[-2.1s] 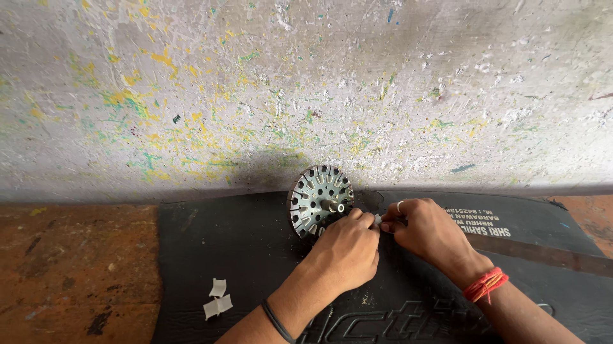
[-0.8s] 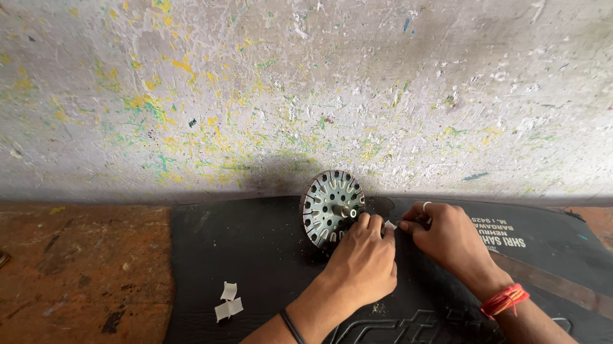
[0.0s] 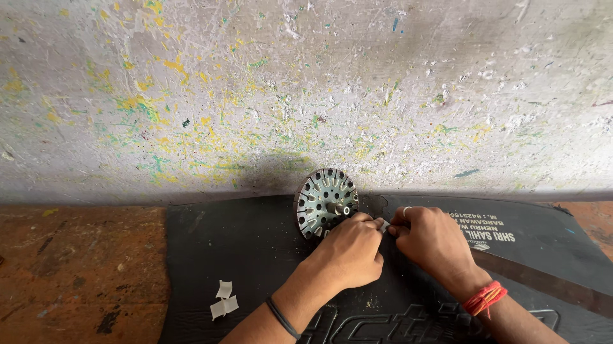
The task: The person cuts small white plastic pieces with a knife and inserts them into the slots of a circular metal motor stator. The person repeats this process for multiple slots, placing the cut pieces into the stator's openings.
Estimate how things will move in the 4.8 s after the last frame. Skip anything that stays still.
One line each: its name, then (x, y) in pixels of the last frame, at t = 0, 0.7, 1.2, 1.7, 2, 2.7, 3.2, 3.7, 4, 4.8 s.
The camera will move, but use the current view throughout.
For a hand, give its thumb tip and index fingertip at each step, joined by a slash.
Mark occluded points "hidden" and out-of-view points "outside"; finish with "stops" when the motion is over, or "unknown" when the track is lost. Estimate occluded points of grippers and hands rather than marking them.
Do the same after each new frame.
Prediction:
circular metal motor stator: (326, 204) (326, 204) (326, 204) (310, 221) (290, 225) (284, 227) (290, 227) (290, 232) (292, 233) (294, 236)
long steel ruler: (525, 275) (533, 249) (528, 268) stops
small white plastic piece: (383, 226) (386, 222) (380, 233) (378, 229) (377, 234) (355, 214) (337, 197) (332, 205) (331, 208) hidden
left hand: (371, 252)/(376, 227) (376, 250)/(379, 227) (344, 190)/(349, 180) (308, 187)/(319, 174) (300, 180)/(291, 182) (308, 183)/(301, 193) (308, 180)/(300, 191) (323, 215)/(316, 194) (326, 213)/(319, 195) (327, 216)/(321, 198)
right hand: (394, 227)/(395, 224) (409, 222)/(415, 217) (387, 242)/(375, 228) (381, 227)/(372, 217) (381, 245)/(369, 225) (357, 204)/(361, 199) (339, 208)/(340, 190) (335, 214)/(341, 210) (333, 215)/(342, 215) (336, 214)/(349, 222)

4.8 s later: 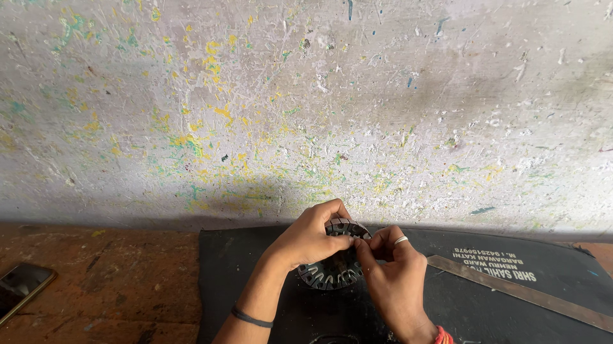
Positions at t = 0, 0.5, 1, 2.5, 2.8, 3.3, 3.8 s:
small white plastic piece: hidden hidden hidden (344, 236) (346, 223) (349, 218) (349, 218)
left hand: (351, 243)/(346, 227) (349, 240)/(341, 227) (347, 245)/(331, 233) (338, 240)/(336, 228) (340, 235)/(330, 219) (342, 220)/(336, 218) (346, 230)/(347, 216)
right hand: (359, 242)/(371, 250) (357, 243)/(366, 243) (352, 246)/(365, 243) (348, 247)/(367, 215) (342, 252)/(348, 226) (358, 240)/(363, 220) (359, 239)/(363, 221)

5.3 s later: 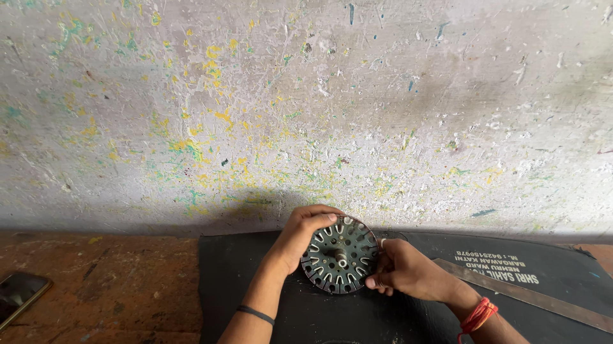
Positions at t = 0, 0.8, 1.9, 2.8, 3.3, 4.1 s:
circular metal motor stator: (340, 254) (324, 253) (328, 253) (323, 250) stops
long steel ruler: (525, 295) (525, 295) (525, 295) (558, 308) (560, 313) (553, 304)
small white plastic piece: (348, 221) (332, 218) hidden (320, 216) stops
small white plastic piece: hidden hidden (385, 232) (394, 260) (401, 262) (413, 265)
left hand: (334, 218)/(344, 217) (320, 215)/(324, 212) (340, 215)/(343, 205) (407, 289)/(401, 268) (407, 278)/(410, 271) (406, 269)/(412, 265)
right hand: (365, 282)/(369, 269) outside/(262, 337) (385, 238)/(389, 231) (439, 268)/(433, 258) (448, 271)/(436, 267) (428, 258)/(425, 250)

